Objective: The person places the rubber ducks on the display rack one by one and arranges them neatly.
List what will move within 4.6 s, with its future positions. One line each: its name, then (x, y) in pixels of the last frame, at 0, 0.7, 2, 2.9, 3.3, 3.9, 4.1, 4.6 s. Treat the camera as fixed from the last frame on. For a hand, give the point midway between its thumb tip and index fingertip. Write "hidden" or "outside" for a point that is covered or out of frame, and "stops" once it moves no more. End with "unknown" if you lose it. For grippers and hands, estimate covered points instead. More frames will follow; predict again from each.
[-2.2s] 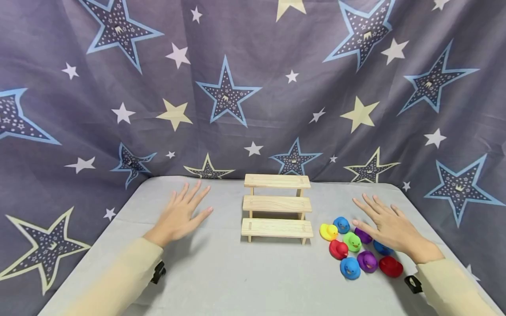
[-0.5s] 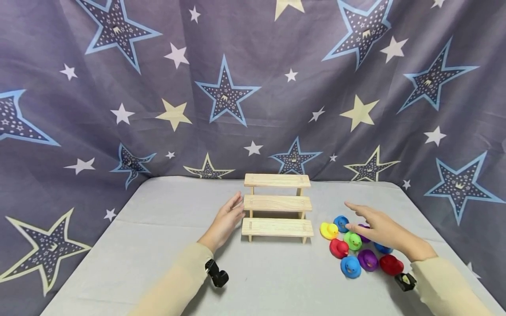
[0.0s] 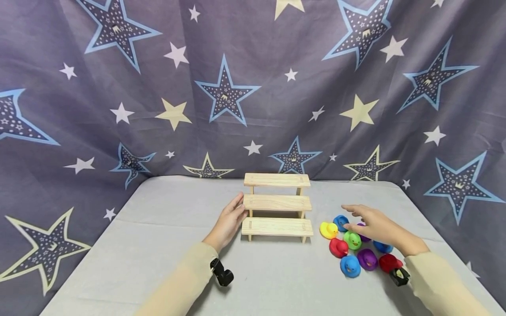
blue rubber duck: (341, 223) (341, 223) (342, 222) (340, 203) (330, 194) (303, 183) (292, 181) (274, 178)
right hand: (337, 216) (333, 216) (332, 224) (329, 203) (320, 192) (294, 182) (284, 180) (267, 177)

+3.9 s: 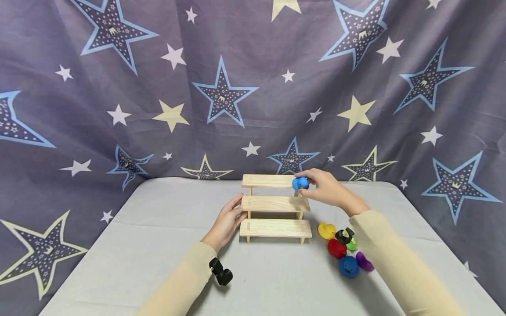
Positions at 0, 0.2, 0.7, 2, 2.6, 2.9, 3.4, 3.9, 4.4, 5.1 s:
blue rubber duck: (300, 183) (290, 182) (272, 179) (256, 178) stops
right hand: (292, 183) (282, 181) (265, 178) (250, 174) (251, 173) (255, 174) (264, 179) (282, 187) (302, 198) (317, 217)

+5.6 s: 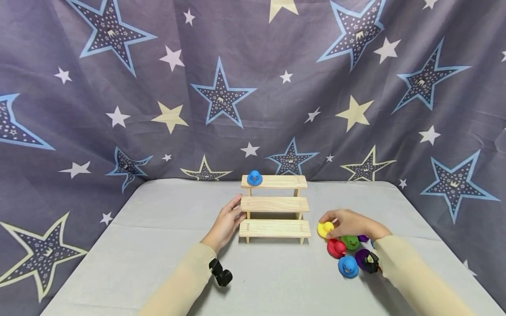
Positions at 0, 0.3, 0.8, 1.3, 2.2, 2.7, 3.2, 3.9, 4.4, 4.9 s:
yellow rubber duck: (326, 229) (325, 228) (325, 228) (327, 217) (321, 200) (302, 188) (283, 182) (275, 178) stops
right hand: (317, 231) (316, 230) (316, 230) (319, 219) (313, 202) (294, 189) (276, 183) (269, 178) stops

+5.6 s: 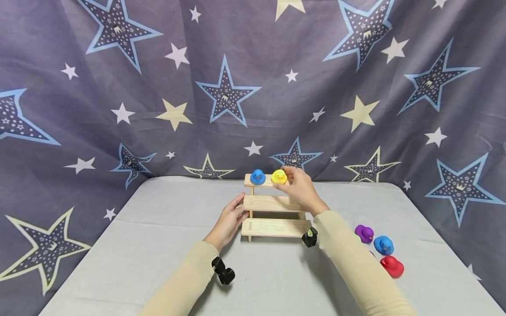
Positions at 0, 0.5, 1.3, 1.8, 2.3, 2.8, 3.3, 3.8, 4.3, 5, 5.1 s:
red rubber duck: (337, 250) (337, 250) (337, 250) (337, 250) (337, 250) (337, 250) (338, 248) (338, 248) (337, 246) (336, 232) (335, 229)
right hand: (274, 175) (280, 178) (300, 187) (310, 198) (315, 225) (323, 244) (326, 249) (325, 249) (325, 247) (323, 233) (323, 230)

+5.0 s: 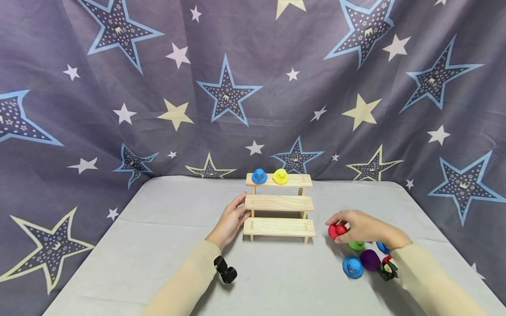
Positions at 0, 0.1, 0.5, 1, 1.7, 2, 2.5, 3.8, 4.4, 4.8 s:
red rubber duck: (338, 231) (337, 228) (334, 217) (328, 200) (312, 182) (306, 179) (302, 177) stops
right hand: (325, 232) (325, 230) (322, 218) (317, 200) (302, 182) (297, 179) (292, 175) (292, 174) (305, 177) (319, 183)

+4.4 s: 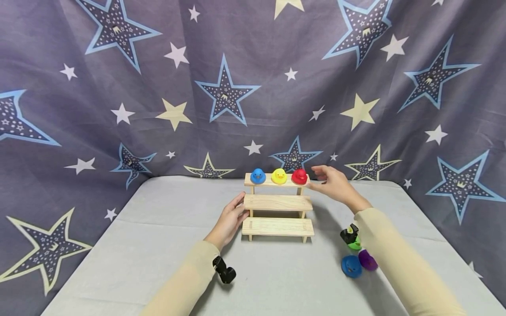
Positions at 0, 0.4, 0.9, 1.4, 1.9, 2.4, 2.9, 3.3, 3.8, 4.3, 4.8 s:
purple rubber duck: (364, 232) (364, 232) (364, 232) (364, 232) (364, 232) (365, 230) (365, 231) (365, 230) (364, 224) (354, 217) (338, 211)
right hand: (304, 177) (317, 182) (330, 196) (343, 213) (351, 227) (354, 232) (354, 233) (354, 232) (352, 224) (343, 217) (328, 211)

